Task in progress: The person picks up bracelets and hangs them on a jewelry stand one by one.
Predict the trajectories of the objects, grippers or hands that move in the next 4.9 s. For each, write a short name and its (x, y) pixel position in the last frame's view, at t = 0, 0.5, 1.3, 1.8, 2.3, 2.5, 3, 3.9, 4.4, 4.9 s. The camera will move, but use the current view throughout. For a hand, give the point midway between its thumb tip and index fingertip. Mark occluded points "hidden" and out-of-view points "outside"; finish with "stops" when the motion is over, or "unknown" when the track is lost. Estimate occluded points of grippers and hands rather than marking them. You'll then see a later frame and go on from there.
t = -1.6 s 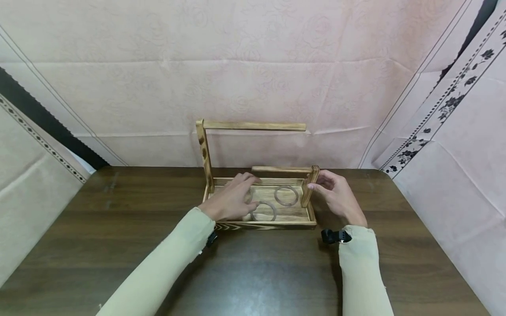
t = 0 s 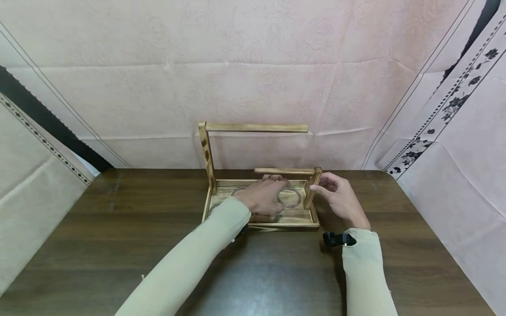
left hand: (286, 197) (291, 198) (299, 202) (297, 201) (297, 200) (296, 201) (296, 208) (292, 204) (291, 203) (288, 205)

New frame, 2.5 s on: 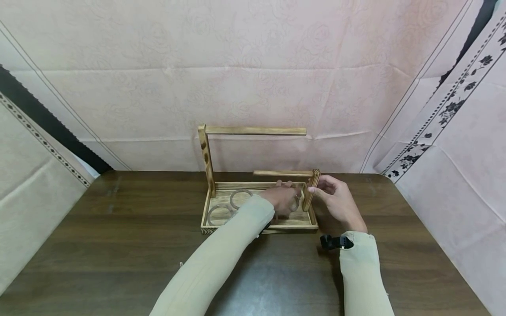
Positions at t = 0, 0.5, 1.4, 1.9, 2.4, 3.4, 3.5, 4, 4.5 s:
pale pink bangle bracelet: (289, 201) (289, 205) (287, 205) (286, 203) (283, 204) (277, 205) (276, 206) (271, 206) (266, 205)
left hand: (295, 204) (295, 210) (291, 206) (290, 206) (286, 207) (282, 208) (281, 208) (276, 208) (271, 207)

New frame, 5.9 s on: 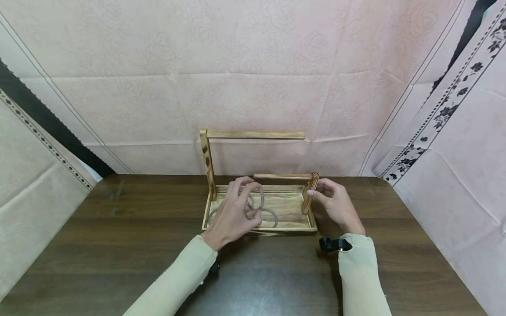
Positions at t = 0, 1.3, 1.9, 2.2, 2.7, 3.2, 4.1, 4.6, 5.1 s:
pale pink bangle bracelet: (254, 198) (255, 188) (262, 185) (265, 186) (269, 185) (272, 185) (283, 185) (289, 185) (292, 186)
left hand: (258, 199) (259, 189) (265, 187) (267, 187) (271, 186) (274, 186) (285, 186) (290, 186) (293, 187)

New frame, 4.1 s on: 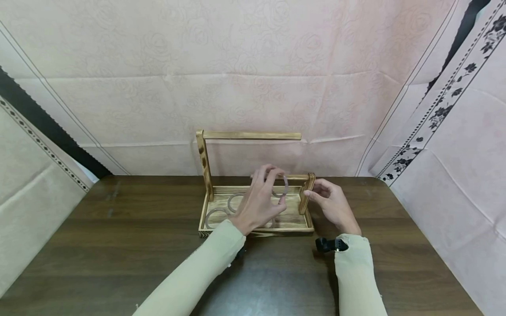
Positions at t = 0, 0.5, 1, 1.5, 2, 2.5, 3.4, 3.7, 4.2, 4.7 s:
pale pink bangle bracelet: (280, 185) (285, 185) (288, 186) (292, 185) (294, 186) stops
left hand: (282, 186) (287, 186) (290, 187) (293, 187) (296, 185) (300, 185) (298, 187) (293, 189) (282, 198) (270, 209)

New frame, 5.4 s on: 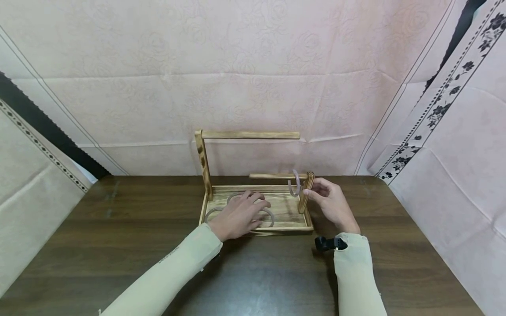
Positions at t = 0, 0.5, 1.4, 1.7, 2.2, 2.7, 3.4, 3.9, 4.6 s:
pale pink bangle bracelet: (262, 218) (262, 218) (262, 218) (262, 218) (263, 219) (264, 216) (260, 210) (262, 204) (262, 204)
left hand: (265, 214) (263, 218) (273, 223) (271, 223) (268, 224) (268, 220) (265, 210) stops

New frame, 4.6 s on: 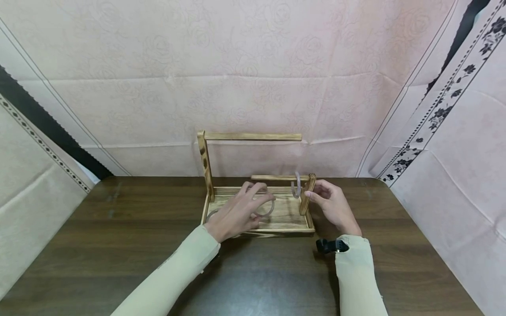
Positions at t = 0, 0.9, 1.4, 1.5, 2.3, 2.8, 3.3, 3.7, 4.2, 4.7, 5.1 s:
pale pink bangle bracelet: (263, 205) (258, 202) (254, 198) (253, 196) (255, 184) (260, 181) (270, 180) (273, 180) stops
left hand: (267, 208) (261, 205) (254, 200) (254, 198) (257, 184) (262, 181) (272, 182) (275, 181) stops

